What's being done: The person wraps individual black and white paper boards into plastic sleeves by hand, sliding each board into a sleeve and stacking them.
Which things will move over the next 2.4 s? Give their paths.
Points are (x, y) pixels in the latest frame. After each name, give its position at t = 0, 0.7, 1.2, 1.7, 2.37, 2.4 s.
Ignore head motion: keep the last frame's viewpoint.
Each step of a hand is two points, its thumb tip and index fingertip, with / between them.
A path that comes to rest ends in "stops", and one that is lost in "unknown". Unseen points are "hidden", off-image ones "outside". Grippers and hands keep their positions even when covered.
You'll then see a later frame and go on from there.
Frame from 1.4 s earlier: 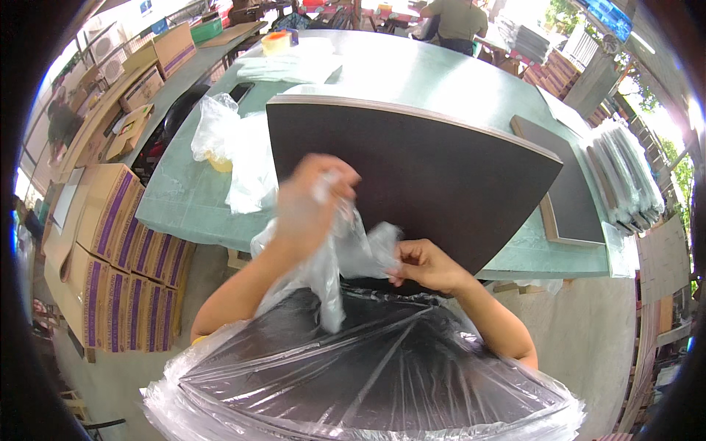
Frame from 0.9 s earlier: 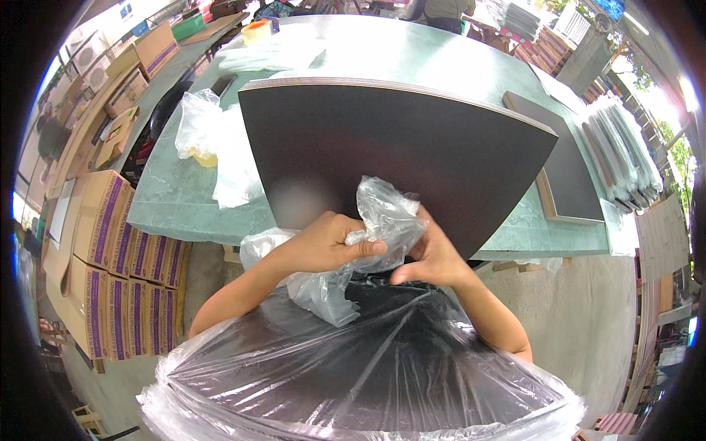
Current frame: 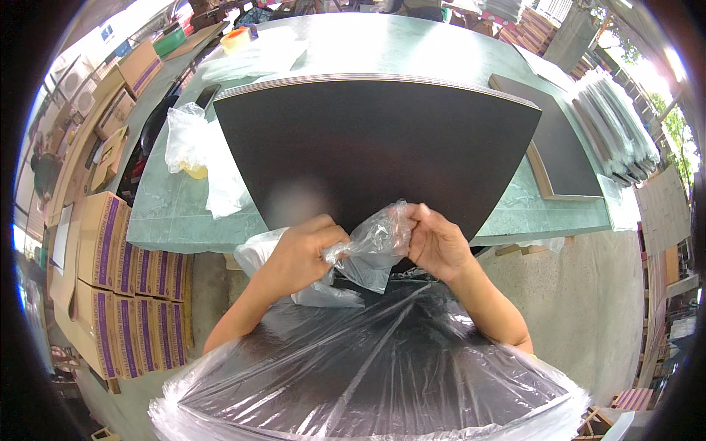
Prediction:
clear plastic sleeve: (359, 254) (361, 273) (365, 275) (310, 224) (307, 199) (348, 234)
left hand: (343, 258)/(345, 245) (345, 261)/(333, 259) (360, 268)/(347, 266) (317, 264)/(303, 259) (364, 281)/(377, 253) (365, 283)/(375, 255)
right hand: (417, 207)/(389, 217) (407, 240)/(391, 251) (421, 219)/(407, 263) (426, 209)/(407, 216) (442, 234)/(435, 230) (439, 245)/(437, 224)

